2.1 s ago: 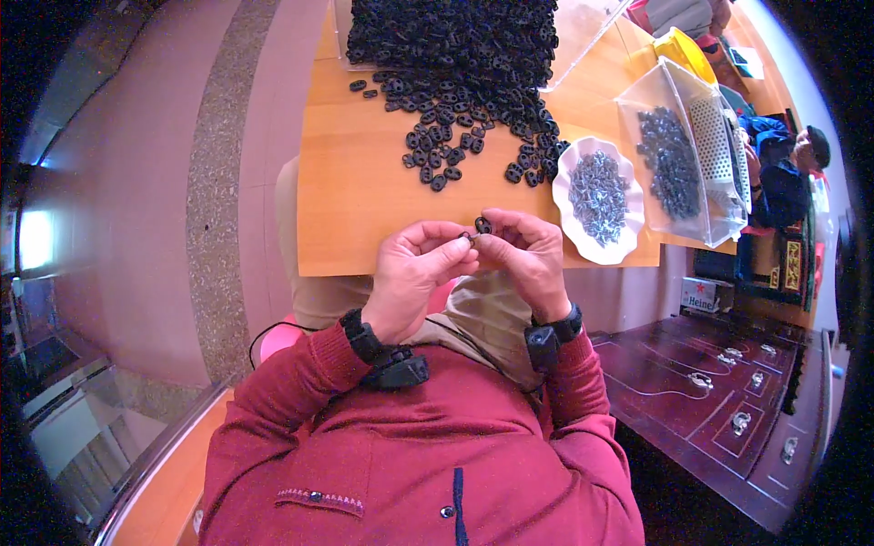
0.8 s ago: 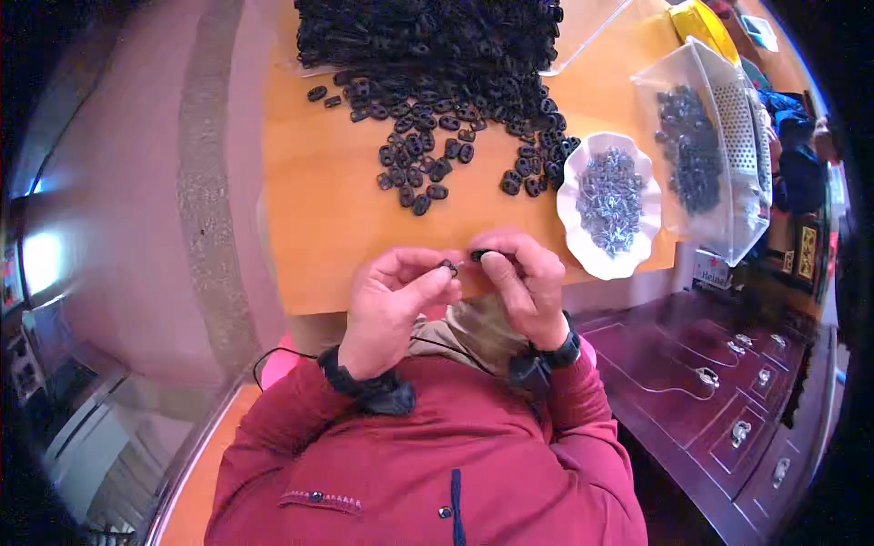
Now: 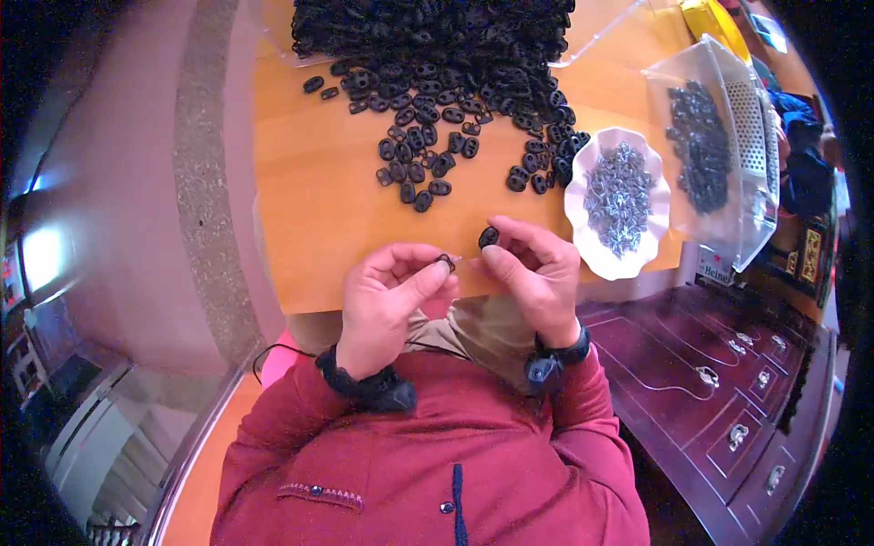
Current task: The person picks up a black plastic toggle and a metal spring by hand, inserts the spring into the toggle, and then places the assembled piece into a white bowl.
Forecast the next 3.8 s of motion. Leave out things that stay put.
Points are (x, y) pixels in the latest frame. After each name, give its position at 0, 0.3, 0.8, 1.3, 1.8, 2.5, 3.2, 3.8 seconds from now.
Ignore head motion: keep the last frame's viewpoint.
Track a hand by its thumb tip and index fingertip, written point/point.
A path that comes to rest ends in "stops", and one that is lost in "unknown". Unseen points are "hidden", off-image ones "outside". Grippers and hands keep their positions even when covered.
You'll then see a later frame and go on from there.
black oval toggle shell: (488, 238) (481, 243) (474, 248) (473, 252) (471, 254) (467, 266) (462, 264) (473, 276)
left hand: (435, 269)/(437, 257) (436, 265)/(435, 253) (441, 266)/(440, 251) (443, 267)/(442, 252) (446, 266)/(445, 253) (449, 274)/(453, 259) (452, 271)/(458, 263) (455, 271)/(466, 270)
right hand: (490, 256)/(490, 226) (487, 258)/(484, 226) (483, 264)/(476, 230) (483, 266)/(474, 232) (479, 270)/(473, 236) (477, 283)/(465, 251) (474, 284)/(459, 256) (465, 286)/(469, 266)

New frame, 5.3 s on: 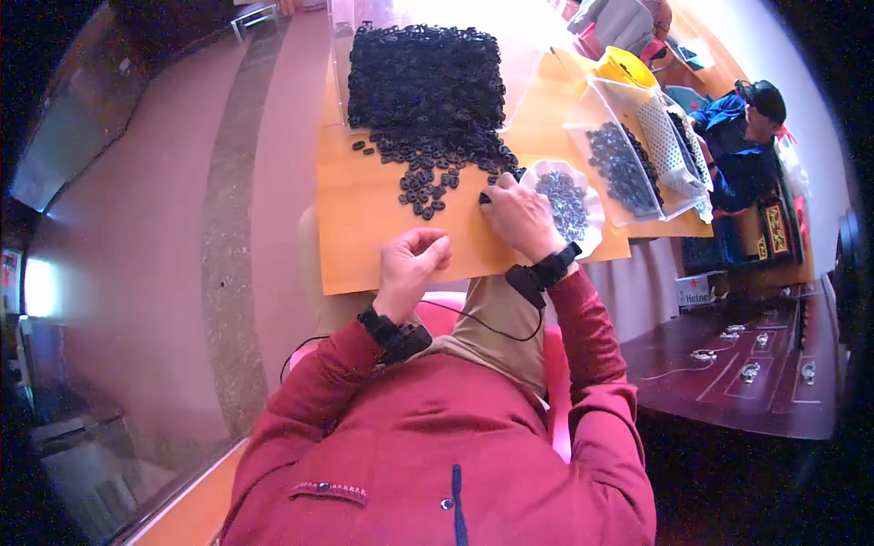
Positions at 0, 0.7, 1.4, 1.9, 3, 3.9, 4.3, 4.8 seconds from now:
black oval toggle shell: (485, 198) (466, 219) (470, 213) (471, 215) hidden hidden hidden (464, 221)
small black toggle plunger: hidden hidden hidden hidden hidden hidden (441, 234) (460, 248)
black oval toggle shell: hidden hidden hidden hidden (444, 192) (457, 201) stops
right hand: (491, 205)/(493, 196) (477, 230)/(474, 219) (474, 220)/(479, 213) (472, 216)/(477, 213) (454, 200)/(457, 191) (450, 203)/(451, 200) (450, 236)/(450, 232) (506, 244)/(506, 229)

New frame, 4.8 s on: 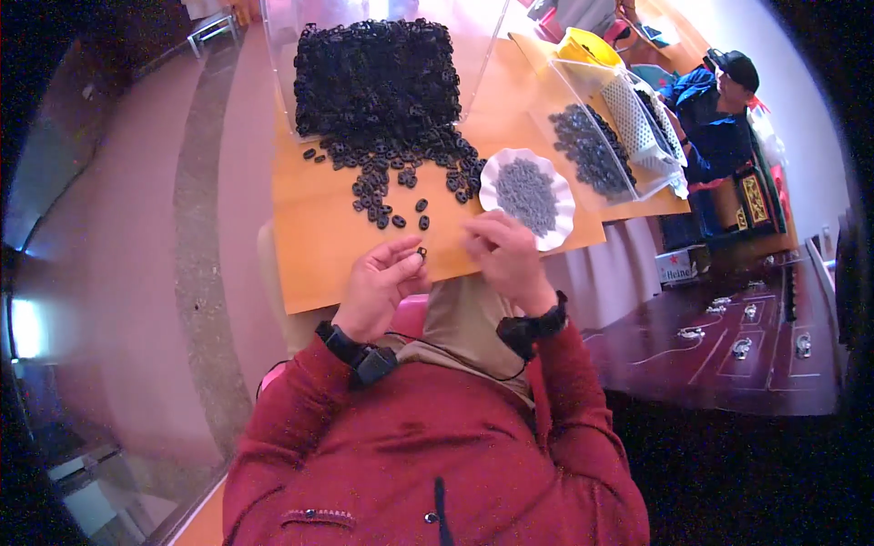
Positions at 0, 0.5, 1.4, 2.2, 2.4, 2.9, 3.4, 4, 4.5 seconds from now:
small black toggle plunger: (422, 253) (422, 257) (422, 259) (423, 261) (423, 262) (442, 279) hidden hidden hidden
small metal spring: hidden hidden hidden (521, 219) (522, 217) (471, 257) (445, 275) hidden hidden
left hand: (413, 258)/(418, 243) (417, 263)/(417, 251) (418, 263)/(418, 255) (420, 265)/(419, 257) (420, 267)/(420, 259) (435, 279)/(441, 272) (436, 276)/(444, 280) (434, 273)/(436, 282) (429, 272)/(431, 280)
right hand: (470, 243)/(469, 227) (511, 243)/(521, 223) (505, 240)/(512, 227) (522, 223)/(526, 218) (524, 219)/(528, 215) (483, 255)/(482, 250) (450, 283)/(451, 273) (445, 279)/(445, 277) (443, 274)/(442, 273)

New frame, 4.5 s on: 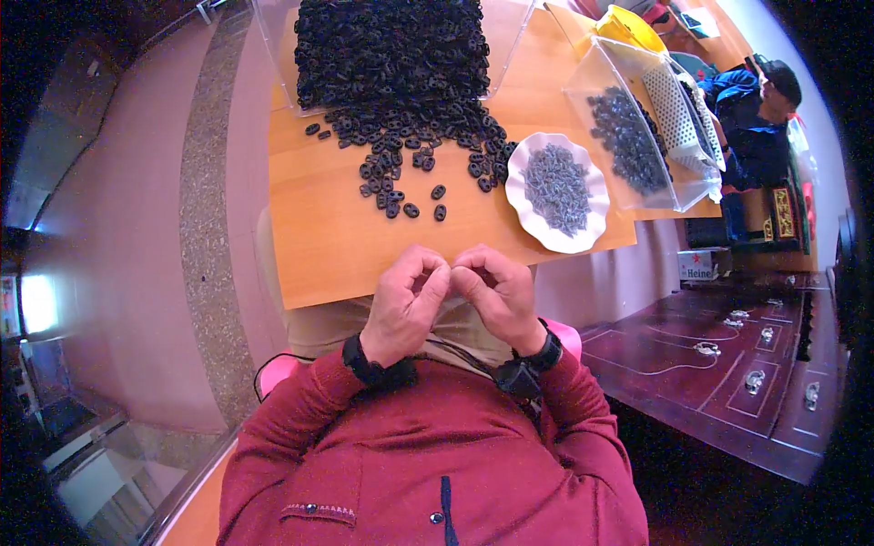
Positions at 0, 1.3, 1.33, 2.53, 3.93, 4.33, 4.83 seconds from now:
left hand: (443, 271)/(444, 280) (438, 264)/(439, 270) (436, 262)/(438, 269) (436, 261)/(440, 252) (438, 266)/(440, 255) (437, 267)/(440, 257) (430, 257)/(432, 249)
right hand: (458, 275)/(458, 273) (477, 256)/(478, 253) (493, 244)/(494, 242) (464, 259)/(457, 258) (459, 264)/(454, 262) (453, 266)/(448, 265) (463, 245)/(462, 239)

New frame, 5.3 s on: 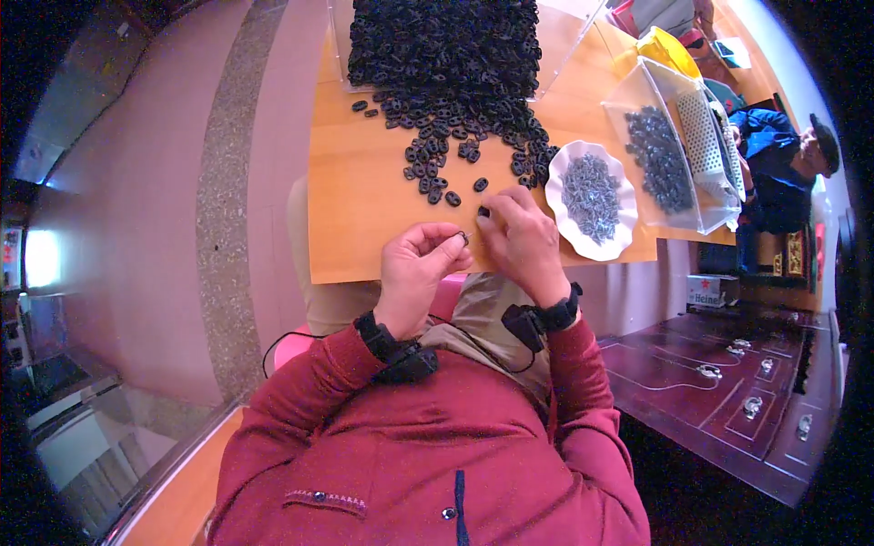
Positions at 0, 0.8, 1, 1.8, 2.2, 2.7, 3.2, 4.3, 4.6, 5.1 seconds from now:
black oval toggle shell: (483, 212) (489, 232) (484, 230) stops
right hand: (491, 217)/(492, 205) (495, 237)/(494, 224) (492, 237)/(488, 225) (478, 243)/(474, 228) (477, 245)/(471, 224) (481, 243)/(474, 223) (479, 244)/(475, 222) (488, 239)/(481, 217) (483, 244)/(478, 223) (483, 246)/(477, 225)

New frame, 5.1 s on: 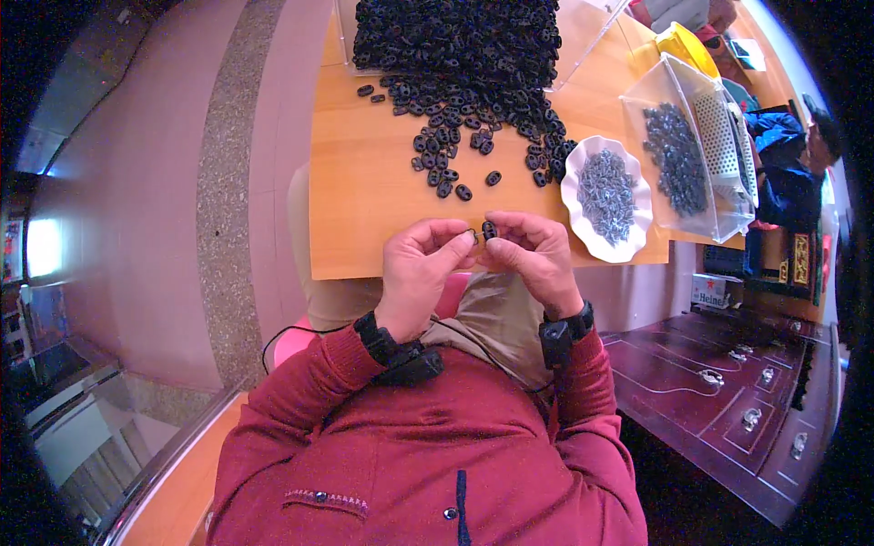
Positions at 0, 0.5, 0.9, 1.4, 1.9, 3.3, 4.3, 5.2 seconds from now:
left hand: (465, 238)/(466, 229) (467, 239)/(467, 231) (469, 240)/(470, 232) (475, 244)/(477, 237) stops
right hand: (492, 244)/(487, 221) (491, 248)/(486, 224) (491, 250)/(484, 225) (494, 255)/(486, 230) (495, 263)/(488, 236) (526, 199)/(528, 183) (537, 190)/(543, 170) (523, 202)/(527, 193)

